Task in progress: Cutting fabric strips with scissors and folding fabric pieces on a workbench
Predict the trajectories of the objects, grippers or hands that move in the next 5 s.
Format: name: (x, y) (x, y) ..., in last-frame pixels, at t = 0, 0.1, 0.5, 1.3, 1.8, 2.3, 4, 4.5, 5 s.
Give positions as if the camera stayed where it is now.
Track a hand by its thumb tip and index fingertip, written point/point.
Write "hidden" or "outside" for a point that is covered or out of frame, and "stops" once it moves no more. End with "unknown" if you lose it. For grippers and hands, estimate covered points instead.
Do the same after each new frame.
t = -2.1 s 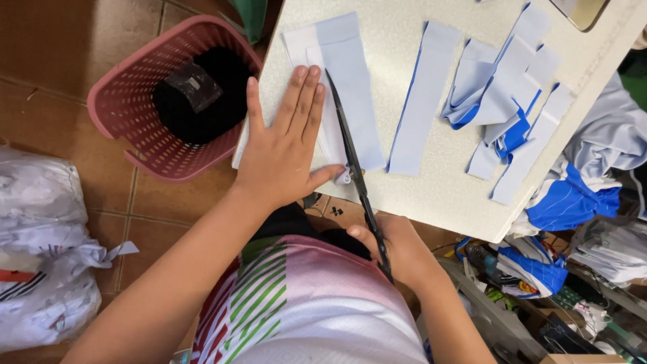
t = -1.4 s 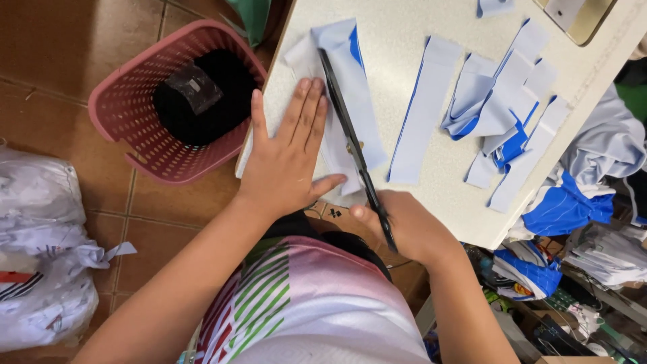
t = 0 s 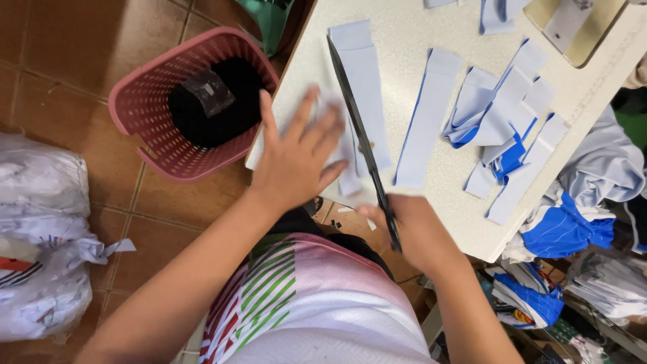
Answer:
black tailor scissors: (366, 150) (386, 172) (517, 254) (570, 161) (560, 83) (583, 64) stops
light blue fabric strip: (366, 96) (366, 96) (408, 127) hidden hidden hidden hidden hidden hidden
white fabric offcut: (342, 147) (357, 195) hidden hidden hidden hidden hidden hidden hidden
bunch of blue fabric strips: (502, 126) (502, 126) (502, 126) outside outside stops
large blue and white fabric panel: (564, 229) (564, 229) (564, 229) (564, 229) (564, 229) (584, 238) hidden outside outside
left hand: (349, 163)/(344, 127) (360, 224)/(357, 221) (384, 166)/(411, 55) (558, 21)/outside outside (506, 172)/(532, 143) unknown
right hand: (355, 210)/(386, 233) (379, 240)/(399, 258) (485, 265)/(474, 303) (531, 185)/(530, 223) (573, 90)/(590, 90) (571, 209)/(579, 209) unknown

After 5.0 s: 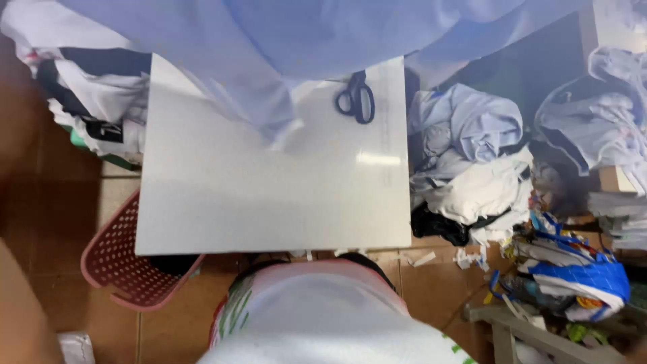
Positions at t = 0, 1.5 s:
large blue and white fabric panel: (303, 40) (300, 188)
left hand: (92, 164)/(81, 151) (130, 127)/(152, 150)
right hand: (605, 239)/(585, 229) (515, 201)/(484, 168)

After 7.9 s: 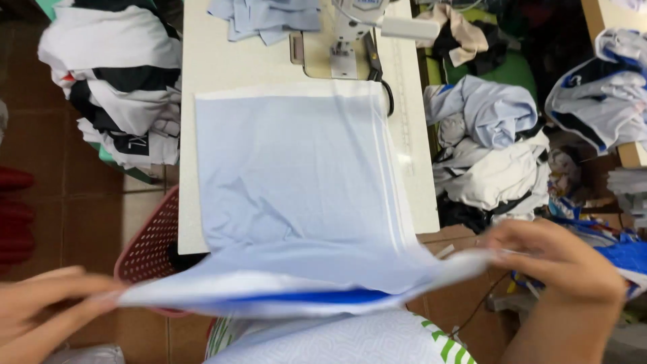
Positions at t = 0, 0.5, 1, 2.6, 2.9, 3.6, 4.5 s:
large blue and white fabric panel: (303, 202) (312, 200) (325, 198) hidden hidden (291, 192) (294, 184)

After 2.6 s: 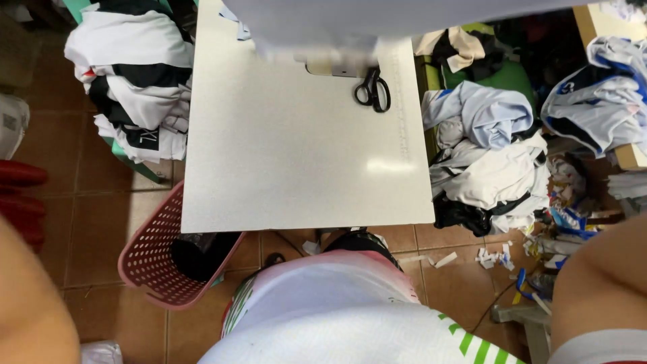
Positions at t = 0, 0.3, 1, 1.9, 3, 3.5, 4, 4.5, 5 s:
black tailor scissors: (373, 81) (373, 81) (373, 81) (373, 81) (373, 81) (377, 78) (380, 86) (390, 81) (384, 82)
large blue and white fabric panel: hidden hidden (300, 187) (303, 180) (308, 167) (309, 136) (300, 142) (307, 143) (313, 135)

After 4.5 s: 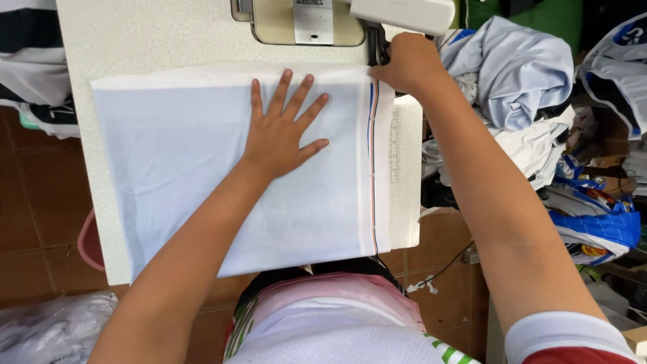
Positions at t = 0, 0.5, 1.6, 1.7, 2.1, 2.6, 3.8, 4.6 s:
black tailor scissors: (376, 40) (369, 42) (370, 268) (370, 269) (367, 261) (369, 262) (366, 212) (349, 144)
large blue and white fabric panel: (243, 177) (251, 161) (240, 184) (238, 184) (237, 166) (237, 173) (241, 180) (233, 171)
left hand: (328, 142)/(327, 94) (329, 122)/(323, 73) (351, 237)/(348, 239) (352, 240)/(349, 239) (190, 189)/(142, 151) (180, 209)/(129, 178) (138, 173)/(84, 150) (136, 167)/(86, 142)
right hand: (370, 72)/(393, 73) (396, 96)/(407, 80) (358, 305)/(362, 309) (357, 304)/(365, 321) (369, 305)/(369, 331) (367, 302)/(373, 333) (352, 235)/(370, 276) (350, 184)/(362, 221)

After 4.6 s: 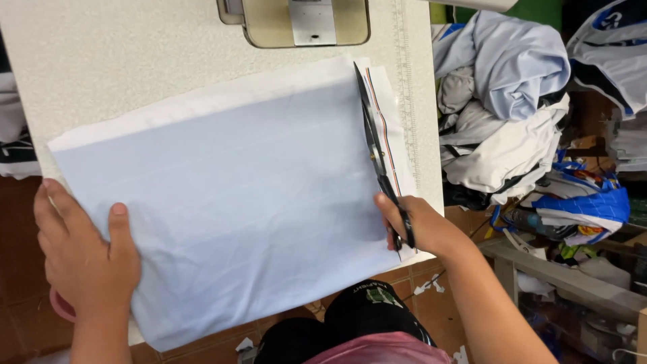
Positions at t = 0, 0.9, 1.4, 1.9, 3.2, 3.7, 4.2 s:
black tailor scissors: (376, 154) (496, 258) (414, 66) outside outside stops
large blue and white fabric panel: (233, 197) (241, 209) (232, 209) (248, 185) outside (292, 322) (257, 208)
left hand: (117, 207)/(49, 183) (75, 204)/(40, 196) (59, 185)/(57, 183) (322, 145)/(332, 130) outside unknown
right hand: (376, 199)/(392, 240) (467, 288)/(459, 314) (399, 94)/(432, 106) (377, 18)/(377, 4) outside (569, 260)/(562, 253) (438, 98)/(446, 86)

